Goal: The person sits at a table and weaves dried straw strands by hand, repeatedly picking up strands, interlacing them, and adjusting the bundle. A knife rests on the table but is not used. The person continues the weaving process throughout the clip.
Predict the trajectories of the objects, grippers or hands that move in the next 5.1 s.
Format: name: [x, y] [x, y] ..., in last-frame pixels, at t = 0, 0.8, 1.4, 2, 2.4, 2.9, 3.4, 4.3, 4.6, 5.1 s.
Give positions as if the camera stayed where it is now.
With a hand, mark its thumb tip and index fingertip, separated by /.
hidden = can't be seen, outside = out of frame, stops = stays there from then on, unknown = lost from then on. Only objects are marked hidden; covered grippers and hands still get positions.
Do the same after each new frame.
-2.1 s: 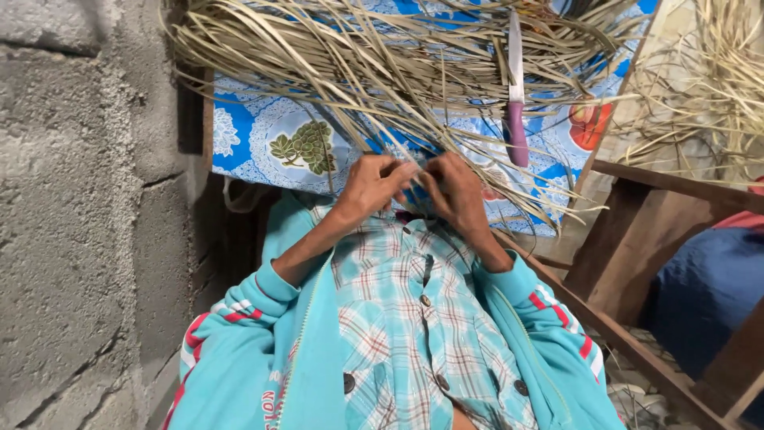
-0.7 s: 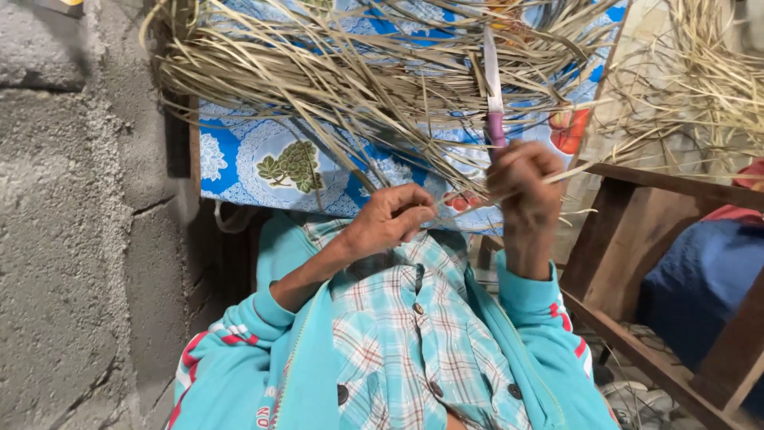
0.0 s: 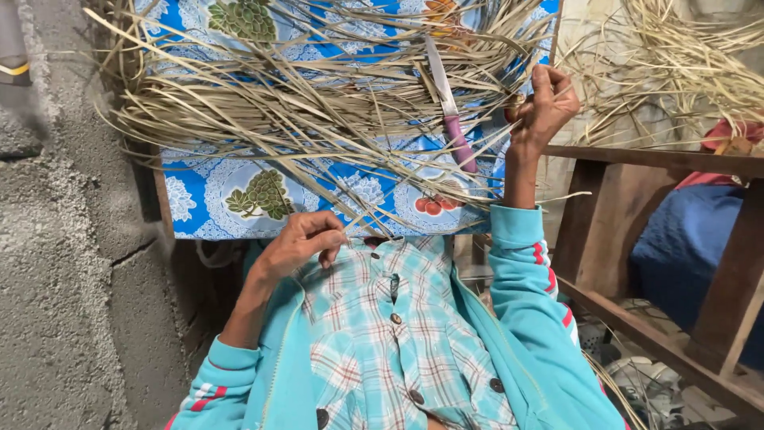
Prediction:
dried straw strand: [436, 176] [420, 166] [399, 150] [306, 90] hidden hidden hidden hidden hidden hidden
left hand: [343, 238]/[343, 245] [343, 225]/[342, 235] [343, 206]/[346, 218] [304, 109]/[308, 123] [258, 54]/[221, 33] [355, 138]/[383, 137] [363, 248]/[346, 220] [209, 225]/[212, 226] [227, 222]/[228, 224] [255, 217]/[251, 197]
right hand: [540, 67]/[537, 76] [519, 100]/[521, 79] [491, 112]/[483, 119] [446, 70]/[448, 71] [430, 66]/[438, 70] [382, 257]/[379, 256] [337, 232]/[336, 232] [284, 281]/[271, 272] [288, 276]/[277, 270] [298, 274]/[284, 268]

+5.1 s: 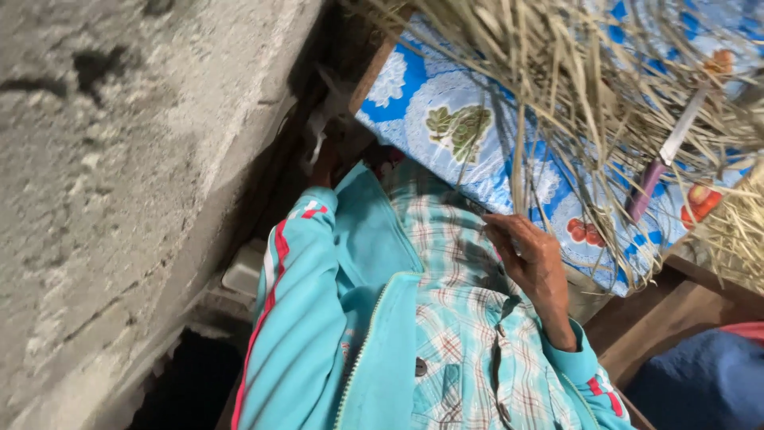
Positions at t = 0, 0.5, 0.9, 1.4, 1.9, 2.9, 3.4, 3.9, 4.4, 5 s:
dried straw strand: hidden hidden hidden [527, 179] [538, 172] [671, 221] [671, 260] [681, 284] [668, 220] [660, 196]
left hand: [342, 142]/[350, 122] [335, 140]/[333, 149] [388, 148]/[379, 154] [513, 186]/[512, 185] [537, 178]/[543, 176] [562, 138]/[569, 139] [614, 262]/[598, 271] [555, 257]/[546, 261] [554, 234]/[555, 247] [535, 178]/[523, 197]
right hand: [490, 232]/[481, 220] [557, 187]/[553, 179] [524, 186]/[532, 188] [541, 203]/[550, 202] [546, 189]/[547, 191] outside [635, 250]/[611, 236] outside outside outside

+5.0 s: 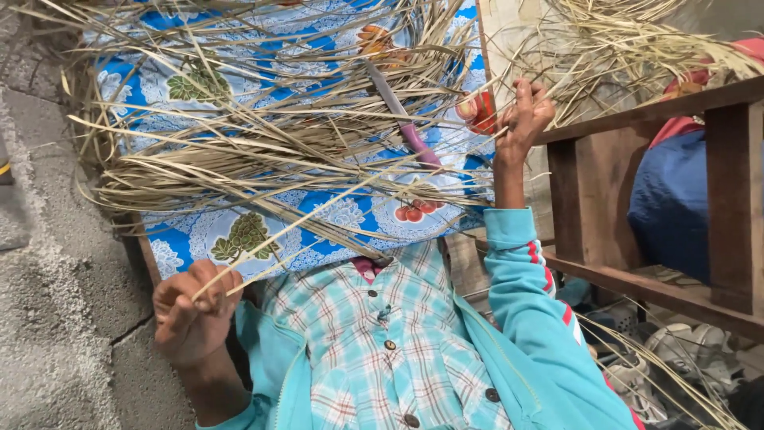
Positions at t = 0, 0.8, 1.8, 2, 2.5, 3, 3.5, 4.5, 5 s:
dried straw strand: [358, 186] [353, 155] hidden hidden hidden hidden hidden hidden hidden
bunch of interlaced straw strands: [380, 170] [380, 170] [362, 163] [361, 161] [352, 159] [354, 162] [361, 155] [355, 155] [362, 158]
left hand: [187, 300]/[203, 312] [350, 183]/[356, 175] [360, 169]/[351, 170] [357, 169]/[354, 169] [352, 172]/[350, 170] [351, 166]/[351, 164] [349, 163]/[349, 164] [355, 168]/[354, 165] [352, 162]/[353, 162]
right hand: [528, 80]/[517, 86] [358, 187]/[349, 169] [365, 159]/[373, 157] [363, 157]/[370, 153] [352, 166]/[354, 161] [363, 176]/[366, 176] [370, 168]/[379, 166] [360, 164]/[354, 149] [366, 172]/[372, 168]

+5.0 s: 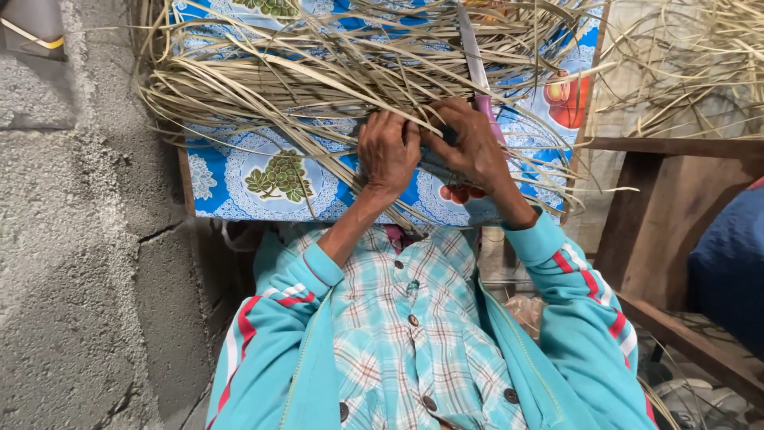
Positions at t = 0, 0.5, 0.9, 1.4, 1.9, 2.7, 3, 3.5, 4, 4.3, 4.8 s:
bunch of interlaced straw strands: [421, 119] [421, 119] [428, 121] [426, 131] [426, 133] [416, 142] stops
left hand: [410, 121]/[411, 121] [416, 123]/[413, 123] [417, 122]/[417, 121] [418, 122]/[417, 125] [411, 129]/[409, 131] [308, 26]/[313, 31] [315, 67]/[294, 66] [403, 141]/[408, 142] [405, 147]/[407, 149] [408, 149]/[410, 149] [410, 141]/[405, 142]
right hand: [422, 136]/[430, 134] [428, 128]/[442, 133] [433, 120]/[436, 120] [433, 154]/[433, 143] [707, 121]/outside [425, 152]/[423, 147] [427, 151]/[422, 143] [421, 149]/[420, 149] [415, 152]/[419, 154] [413, 145]/[416, 155] [429, 154]/[420, 153]

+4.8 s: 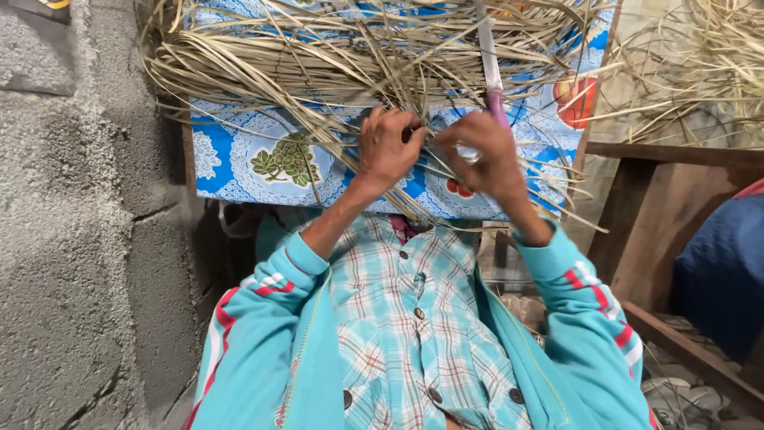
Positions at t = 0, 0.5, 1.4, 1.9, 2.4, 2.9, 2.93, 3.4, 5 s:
dried straw strand: hidden hidden hidden [375, 179] [355, 171] [414, 186] [417, 186] [428, 183] [457, 184]
left hand: [422, 131]/[417, 131] [416, 129]/[413, 134] [423, 127]/[414, 121] [446, 211]/[449, 199] [397, 199]/[394, 206] [408, 183]/[403, 184] [409, 183]/[405, 184] [417, 179]/[418, 176] [452, 172]/[451, 185]
right hand: [445, 141]/[437, 139] [424, 162]/[427, 162] [690, 177]/[686, 176] [459, 242]/[461, 239] [465, 198]/[468, 193] [458, 186]/[457, 179] [455, 186]/[454, 178] [441, 192]/[437, 190] [528, 164]/[467, 180]

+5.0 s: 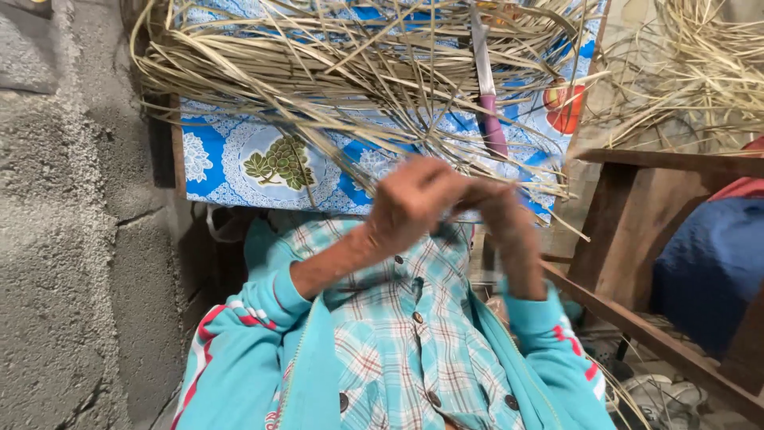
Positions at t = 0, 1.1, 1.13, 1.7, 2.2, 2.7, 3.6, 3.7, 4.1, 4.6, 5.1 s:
dried straw strand: [460, 191] [504, 194] [511, 188] [490, 171] [468, 166] [471, 136] [437, 133] [437, 132] hidden hidden hidden
bunch of interlaced straw strands: [426, 134] [426, 134] [426, 134] [426, 134] [426, 134] [426, 134] [427, 130] [428, 128] [419, 129] [415, 144] [415, 137]
left hand: [454, 179]/[452, 192] [414, 221]/[405, 231] [409, 221]/[398, 231] [352, 222]/[347, 233] [282, 212]/[278, 224] [268, 177]/[274, 177] [426, 132]/[424, 136] [426, 133]/[424, 134] [419, 144]/[419, 141] [411, 152]/[412, 147] [413, 151]/[411, 149]
right hand: [527, 171]/[466, 187] [705, 125]/[688, 130] [686, 115]/[670, 124] [667, 90]/[652, 89] [691, 96]/[674, 93] [698, 82]/[675, 87] [444, 126]/[455, 128] [442, 121]/[454, 122] [430, 133]/[430, 129] [423, 152]/[426, 147] [421, 150]/[423, 146]

